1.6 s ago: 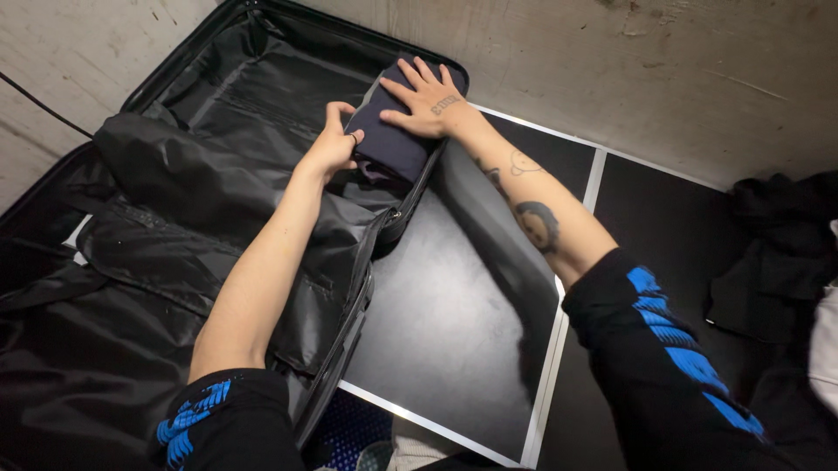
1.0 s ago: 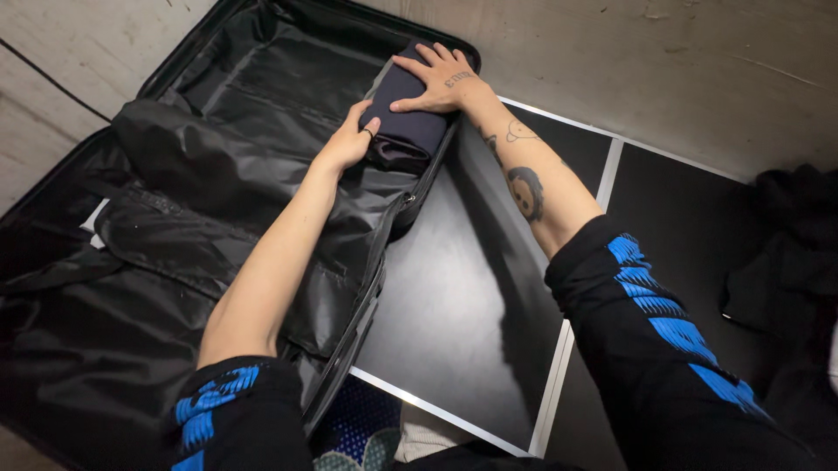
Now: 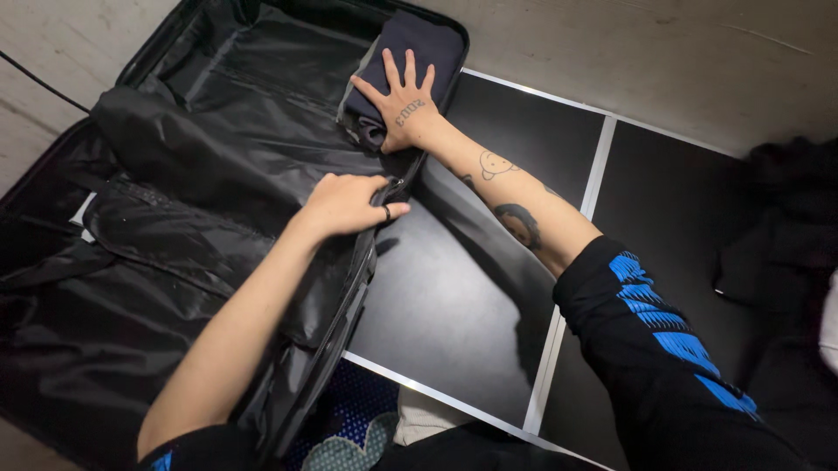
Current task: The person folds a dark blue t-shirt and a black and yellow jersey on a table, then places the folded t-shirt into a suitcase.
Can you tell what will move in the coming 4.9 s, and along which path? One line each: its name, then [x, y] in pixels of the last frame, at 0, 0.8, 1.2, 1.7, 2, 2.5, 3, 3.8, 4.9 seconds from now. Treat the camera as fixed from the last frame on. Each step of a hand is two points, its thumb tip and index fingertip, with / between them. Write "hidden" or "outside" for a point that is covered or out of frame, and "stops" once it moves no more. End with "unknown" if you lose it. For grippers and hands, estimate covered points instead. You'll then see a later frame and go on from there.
folded dark blue t-shirt: [407, 79] [399, 86] [400, 82] [398, 87] [413, 95] stops
black and yellow jersey: hidden hidden hidden hidden hidden hidden outside outside [691, 397]
left hand: [401, 207]/[384, 189] [387, 207]/[383, 199] [385, 205]/[380, 201] [388, 205]/[387, 180] [404, 204]/[397, 166] [412, 171]/[414, 158] [461, 186]/[450, 160] [691, 338]/[704, 306] [611, 299]/[621, 273]
right hand: [388, 153]/[354, 77] [381, 77]/[397, 22] [377, 82]/[397, 23] [386, 74]/[402, 19] [469, 81]/[479, 36] [710, 246]/[725, 217] [691, 299]/[698, 279] outside [661, 451]/[669, 406]

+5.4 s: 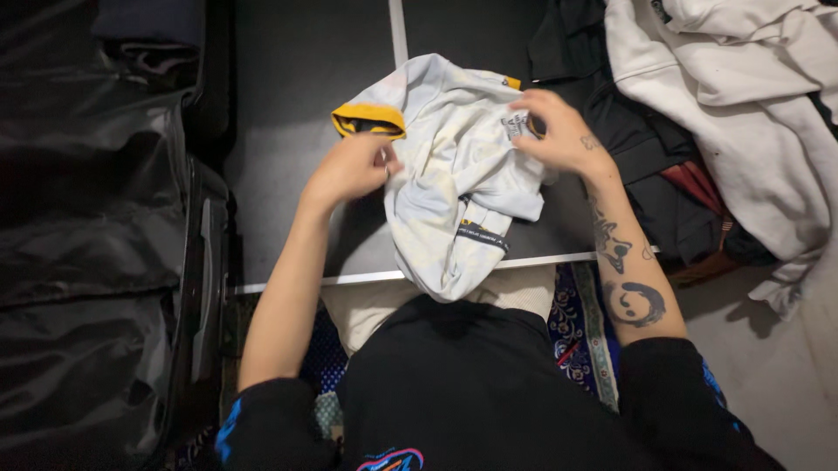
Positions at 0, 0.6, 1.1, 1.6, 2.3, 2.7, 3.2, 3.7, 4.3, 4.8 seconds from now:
black and yellow jersey: [452, 170] [443, 154] [440, 112] [437, 113] [436, 95] [445, 97] [444, 104] [470, 110] [482, 135] [460, 138]
left hand: [405, 178]/[397, 163] [348, 145]/[355, 121] [459, 234]/[465, 199] [357, 164]/[360, 153] [447, 177]/[451, 165] [469, 196]/[444, 170] [404, 169]/[401, 166] [480, 179]/[484, 172] [523, 286]/[517, 264] [430, 171]/[374, 159]
right hand: [510, 149]/[511, 110] [527, 91]/[515, 80] [485, 197]/[486, 146] [539, 130]/[532, 140] [436, 195]/[442, 179] [466, 157]/[453, 165] [482, 156]/[487, 166] [511, 197]/[495, 191] [517, 167]/[506, 161] [503, 188]/[492, 184]

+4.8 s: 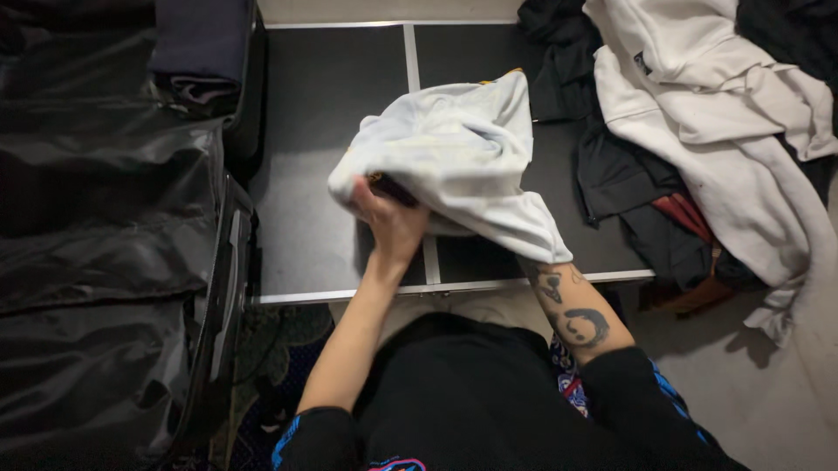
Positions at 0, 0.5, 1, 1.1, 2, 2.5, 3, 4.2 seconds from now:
black and yellow jersey: [452, 160] [480, 179] [455, 147] [428, 148] [437, 150] [422, 145] [454, 129] [449, 135]
left hand: [424, 188]/[376, 174] [513, 265]/[521, 250] [391, 87]/[394, 84] [344, 82]/[345, 81] [417, 117]/[424, 94] [371, 106]/[360, 98] [379, 37]/[390, 46] [381, 76]/[375, 78]
right hand: [490, 210]/[479, 206] [463, 160]/[453, 161] [446, 141]/[438, 145] [449, 147]/[442, 153] [498, 118]/[492, 60] [535, 97]/[527, 97] unknown

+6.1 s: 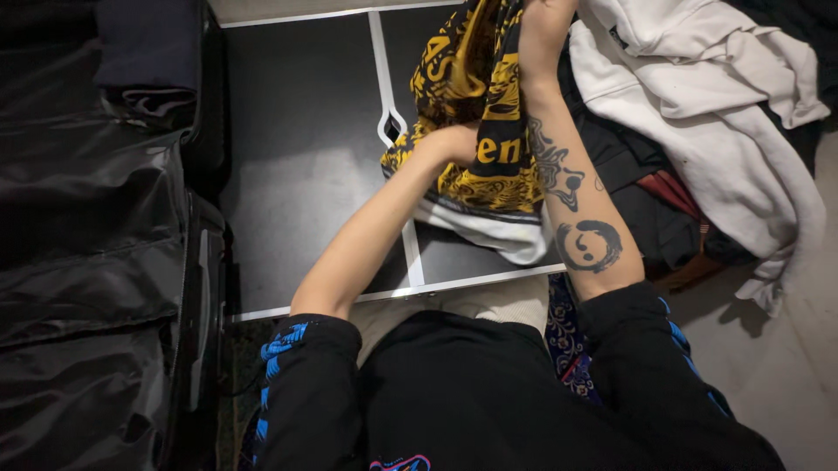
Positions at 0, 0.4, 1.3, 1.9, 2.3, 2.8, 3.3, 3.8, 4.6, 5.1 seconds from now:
black and yellow jersey: [478, 131] [481, 136] [423, 138] [451, 137] [489, 142] [446, 125] [414, 137] [412, 145] [413, 169] [412, 161]
left hand: [508, 154]/[515, 138] [490, 137]/[495, 115] [319, 39]/[313, 25] [401, 63]/[403, 29] [468, 120]/[465, 71] [338, 89]/[336, 55] [277, 107]/[289, 88] [283, 127]/[289, 108] [310, 135]/[304, 139] [285, 98]/[280, 93]

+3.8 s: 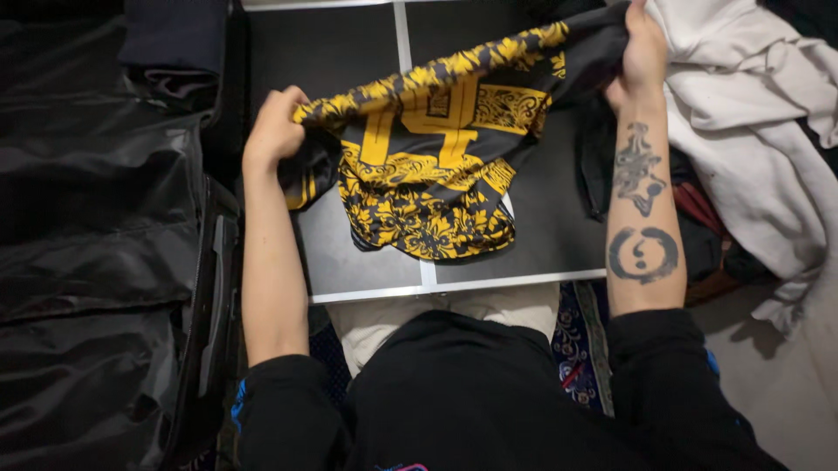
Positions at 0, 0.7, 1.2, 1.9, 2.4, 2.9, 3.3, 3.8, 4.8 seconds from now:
black and yellow jersey: [429, 147] [428, 171] [429, 163] [432, 157] [452, 304] [448, 179] [442, 148] [440, 141] [437, 132]
left hand: [300, 123]/[308, 104] [327, 132]/[321, 136] [305, 94]/[300, 89] [313, 73]/[303, 71] [371, 214]/[382, 201] [239, 25]/[233, 12] outside [365, 44]/[349, 18] [380, 274]/[357, 222]
right hand: outside/[616, 10] [639, 146]/[638, 116] [529, 103]/[531, 92] [545, 97]/[549, 85] [529, 198]/[523, 197] [632, 23]/[635, 19] outside [494, 25]/outside [492, 261]/[493, 228]

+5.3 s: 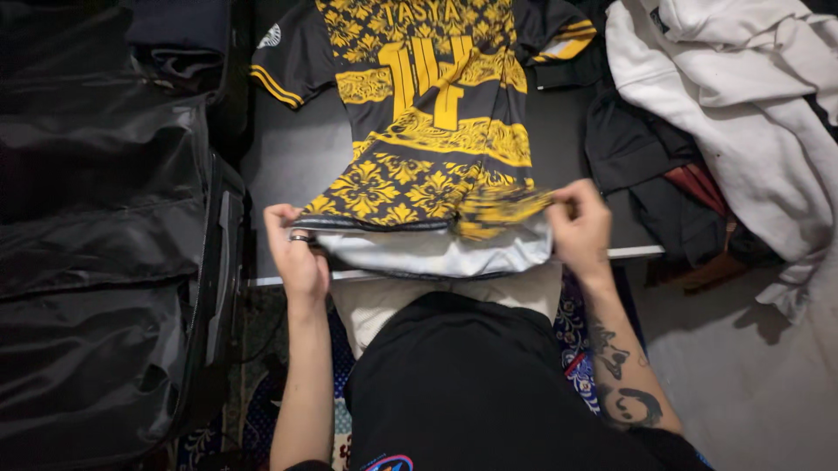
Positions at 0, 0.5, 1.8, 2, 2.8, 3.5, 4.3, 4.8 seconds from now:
black and yellow jersey: [432, 128] [433, 128] [428, 120] [413, 120] [406, 121] [423, 125] [436, 130] [427, 134]
left hand: [312, 227]/[295, 212] [288, 242]/[288, 219] [314, 288]/[331, 250] [308, 286]/[324, 245] [366, 224]/[340, 172] [508, 268]/[518, 216] [381, 141]/[359, 106] [355, 153]/[326, 114]
right hand: [554, 201]/[555, 198] [634, 223]/[625, 212] [340, 29]/[332, 3] [325, 26]/outside [367, 28]/outside [441, 37]/[450, 1] [480, 103]/[507, 61] [488, 108]/[512, 67]

